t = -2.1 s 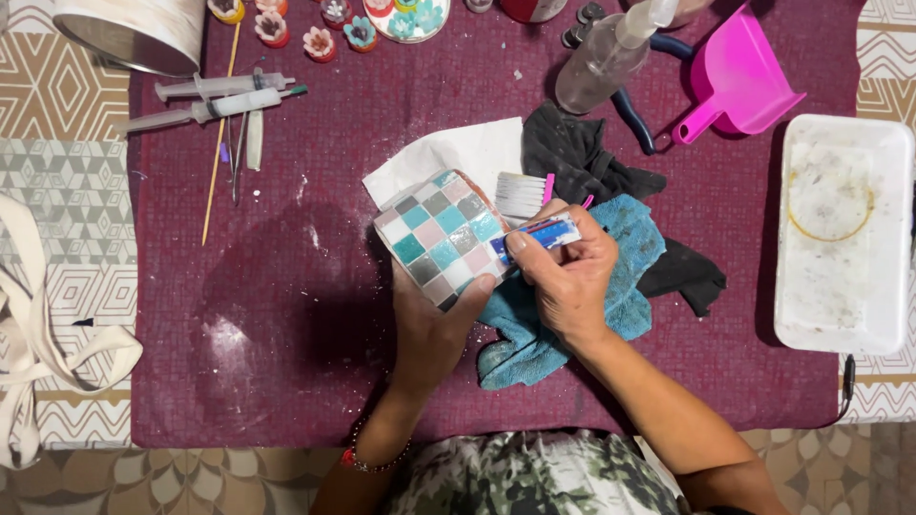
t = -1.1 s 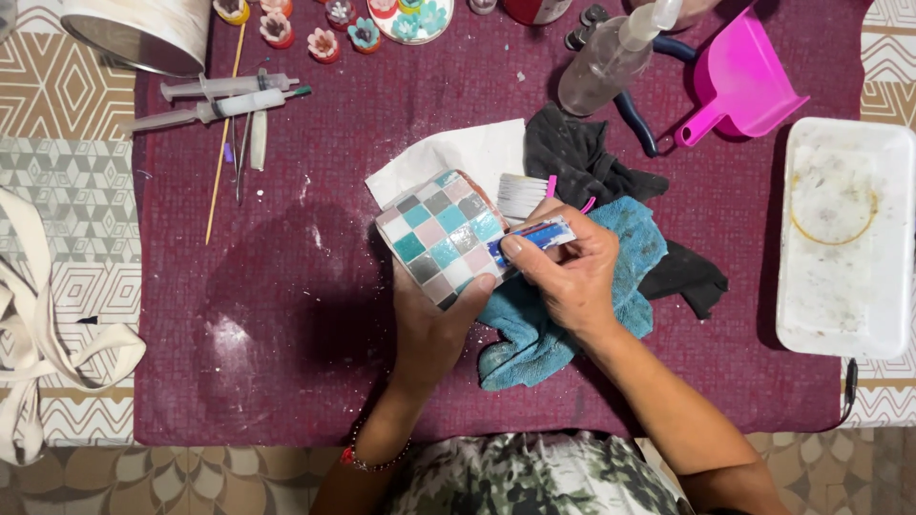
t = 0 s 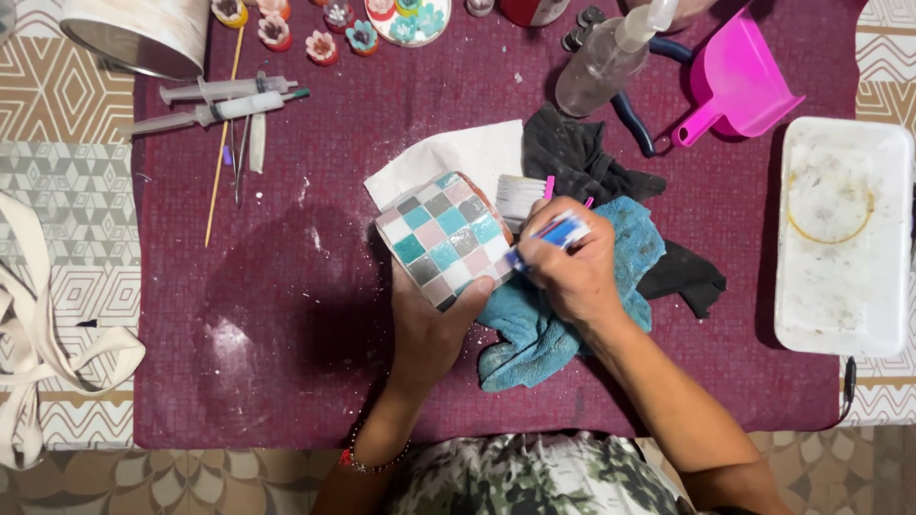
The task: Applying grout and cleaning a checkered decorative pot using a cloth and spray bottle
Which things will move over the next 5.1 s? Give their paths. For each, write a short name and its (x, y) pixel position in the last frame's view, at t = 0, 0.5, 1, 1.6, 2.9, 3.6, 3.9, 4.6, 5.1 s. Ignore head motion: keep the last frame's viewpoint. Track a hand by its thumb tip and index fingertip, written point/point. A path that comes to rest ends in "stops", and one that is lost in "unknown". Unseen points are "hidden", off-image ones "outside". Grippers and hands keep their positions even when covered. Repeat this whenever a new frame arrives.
small blue scraper card: (550, 240) (547, 240) (555, 237) (591, 218) (535, 160) stops
blue microfiber cloth: (568, 299) (568, 299) (568, 299) (568, 299) (568, 299) (583, 312) (606, 350) (574, 366) (585, 329)
left hand: (511, 276)/(452, 227) (513, 275)/(451, 226) (510, 276)/(446, 225) (513, 284)/(453, 234) (488, 303)/(444, 232) (455, 325)/(377, 259) (610, 446)/(566, 376) (527, 350)/(533, 362) (553, 351)/(548, 324)
right hand: (515, 241)/(526, 240) (523, 232)/(539, 233) (528, 222)/(548, 232) (561, 197)/(585, 196) (612, 294)/(623, 256) (671, 315)/(647, 303) (640, 376)/(640, 342) (604, 378)/(595, 365) (646, 337)/(626, 320)

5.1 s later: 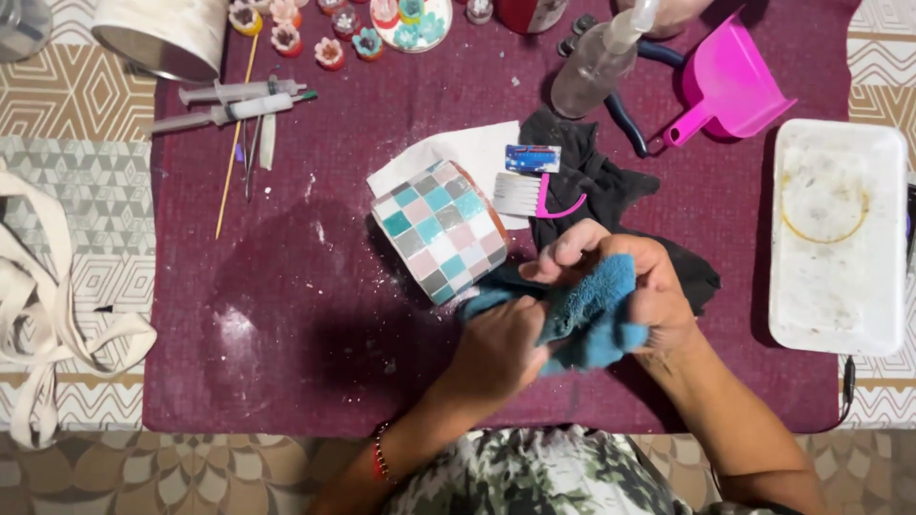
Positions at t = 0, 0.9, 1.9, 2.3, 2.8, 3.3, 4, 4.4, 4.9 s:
checkered mosaic pot: (439, 232) (431, 224) (436, 230) (439, 226) (447, 235) (452, 244) (455, 251) (469, 253) (464, 260)
blue microfiber cloth: (575, 315) (560, 286) (560, 295) (566, 290) (571, 295) (532, 282) (528, 275) (554, 281) (534, 280)
left hand: (546, 339)/(541, 311) (447, 292)/(443, 273) (457, 316)/(454, 265) (460, 309)/(444, 275) (468, 302)/(450, 258) (485, 316)/(468, 263) (490, 320)/(480, 271) (487, 326)/(478, 271) (486, 329)/(474, 269)
right hand: (626, 310)/(610, 299) (472, 277)/(456, 265) (466, 303)/(457, 301) (476, 289)/(476, 271) (504, 254)/(485, 243) (503, 255)/(499, 249) (514, 247)/(499, 239) (579, 228)/(555, 212) (540, 257)/(529, 246)

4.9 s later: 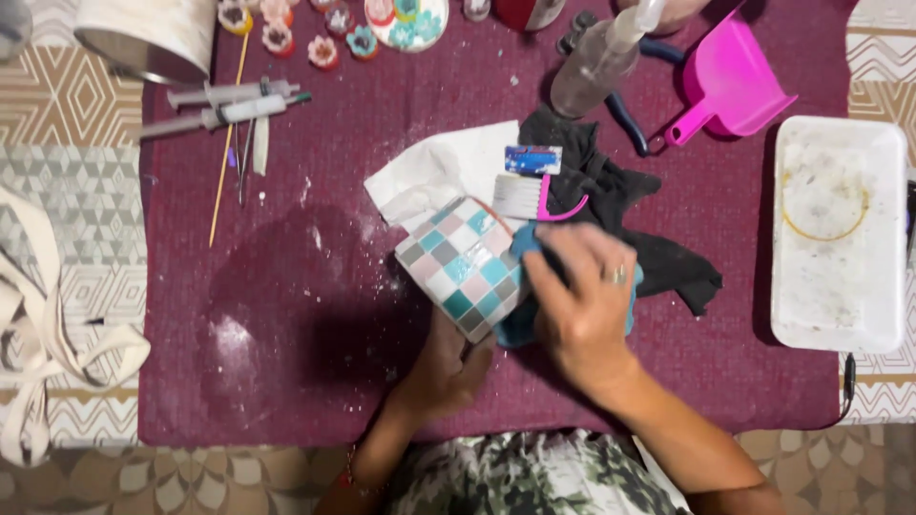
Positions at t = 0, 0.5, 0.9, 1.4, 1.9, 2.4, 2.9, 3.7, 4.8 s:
small blue scraper card: (532, 160) (532, 160) (528, 156) (579, 162) (565, 247) (559, 259) (553, 261) (544, 263) (553, 244)
blue microfiber cloth: (537, 289) (553, 301) (563, 288) stops
left hand: (486, 337)/(474, 276) (485, 338)/(468, 272) (494, 329)/(466, 258) (488, 316)/(468, 256) (465, 295)/(469, 255) (468, 302)/(469, 250) (474, 306)/(471, 250) (467, 305)/(472, 246) (494, 316)/(480, 255)
right hand: (541, 265)/(530, 253) (562, 267)/(559, 246) (535, 176)/(536, 144) (569, 169)/(585, 169) (540, 248)/(567, 228) (536, 252)/(564, 241) (535, 254)/(564, 245) (526, 259)/(554, 250) (551, 246)/(566, 229)

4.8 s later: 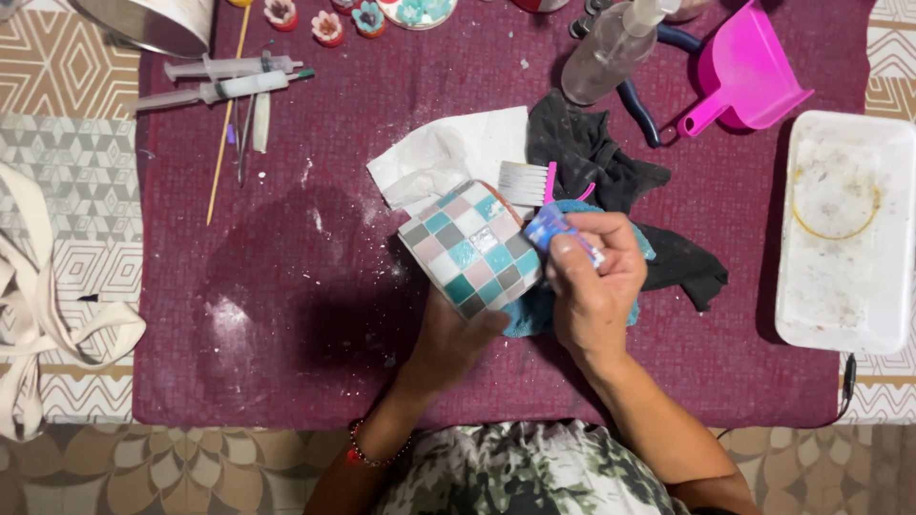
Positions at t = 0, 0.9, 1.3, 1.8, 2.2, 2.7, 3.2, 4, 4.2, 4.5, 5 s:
checkered mosaic pot: (469, 249) (379, 173) (442, 221) (452, 235) (451, 235) (452, 228) (442, 245) (471, 257) (448, 266) (491, 315) (433, 199)
small blue scraper card: (564, 237) (560, 190) stops
blue microfiber cloth: (567, 278) (580, 261) (590, 222) (557, 242) (560, 251) (549, 256) (562, 263) (539, 278) (548, 268) (578, 297) (521, 324)
left hand: (499, 310)/(485, 247) (449, 280)/(434, 266) (496, 287)/(474, 293) (514, 292)/(490, 312) (504, 297)/(481, 318) (489, 297)/(467, 310) (477, 325)/(459, 335) (447, 342)/(458, 326) (461, 353)/(442, 363) (471, 388)/(470, 397) (481, 281)/(449, 244)
right hand: (558, 239)/(573, 222) (504, 326)/(507, 297) (594, 249)/(615, 259) (571, 212)/(566, 201) (531, 248)/(528, 228) (525, 260)/(522, 241) (498, 318)/(498, 303) (474, 372)/(462, 357) (481, 339)/(477, 291) (472, 229)/(482, 242) (473, 236)/(449, 236)

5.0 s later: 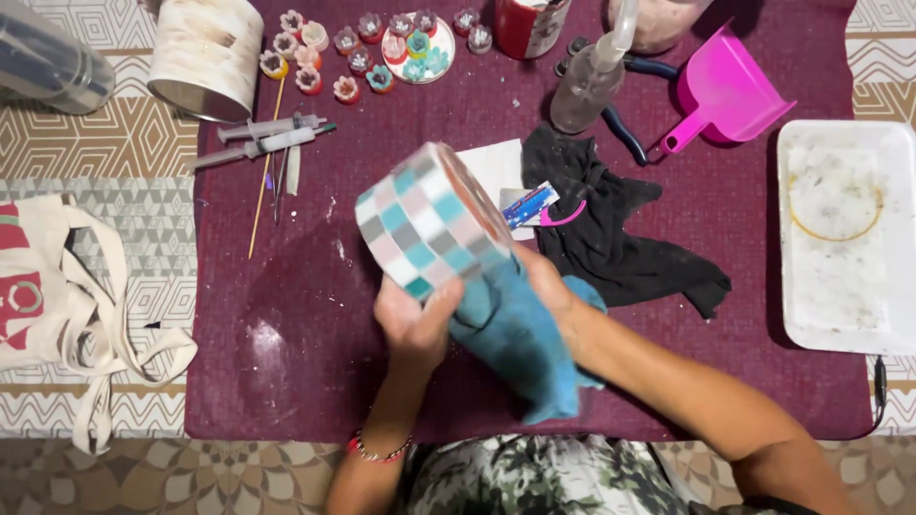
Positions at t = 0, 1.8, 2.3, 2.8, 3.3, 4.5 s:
checkered mosaic pot: (432, 222) (431, 274) (456, 295) (467, 310) (465, 265) (433, 247)
blue microfiber cloth: (522, 333) (496, 303) (490, 295) (542, 325) (533, 342) (513, 317)
left hand: (478, 292)/(448, 260) (386, 299)/(398, 274) (474, 346)/(456, 345) (478, 372)/(452, 373) (405, 290)/(392, 229) (463, 275)/(382, 240)
right hand: (475, 255)/(454, 257) (472, 268)/(451, 274) (491, 295)/(467, 259) (482, 240)/(483, 258) (495, 222)/(462, 235) (495, 226)/(488, 203)

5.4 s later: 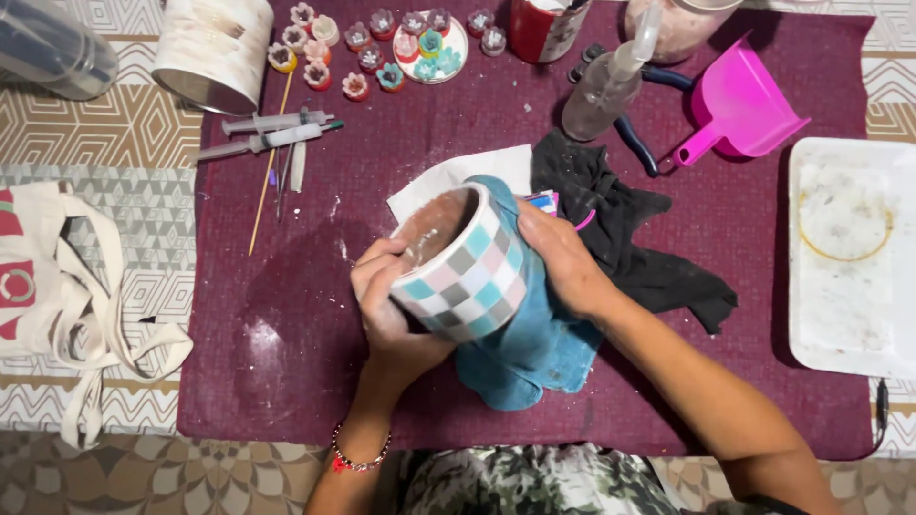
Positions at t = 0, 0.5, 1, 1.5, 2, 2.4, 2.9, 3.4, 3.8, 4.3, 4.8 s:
checkered mosaic pot: (461, 263) (471, 261) (463, 256) (466, 258) (462, 258) (456, 252) (470, 269) (438, 262) (450, 260) (439, 262) (440, 264)
blue microfiber cloth: (530, 329) (531, 349) (524, 329) (529, 333) (529, 328) (510, 283) (535, 343) (503, 298) (512, 325) (530, 341) (578, 312)
left hand: (479, 307)/(402, 263) (492, 324)/(380, 217) (499, 295)/(423, 239) (502, 301)/(426, 250) (498, 292)/(431, 254) (491, 290)/(425, 249) (495, 333)/(393, 255) (488, 322)/(376, 263) (484, 312)/(382, 262) (483, 311)/(361, 263) (442, 341)/(355, 314)
right hand: (514, 225)/(491, 199) (524, 266)/(498, 224) (470, 308)/(487, 233) (524, 245)/(500, 213) (520, 241)/(502, 211) (480, 309)/(471, 266) (527, 202)/(498, 215) (500, 325)/(485, 287) (509, 323)/(489, 298) (515, 249)/(518, 265) (458, 377)/(513, 217)

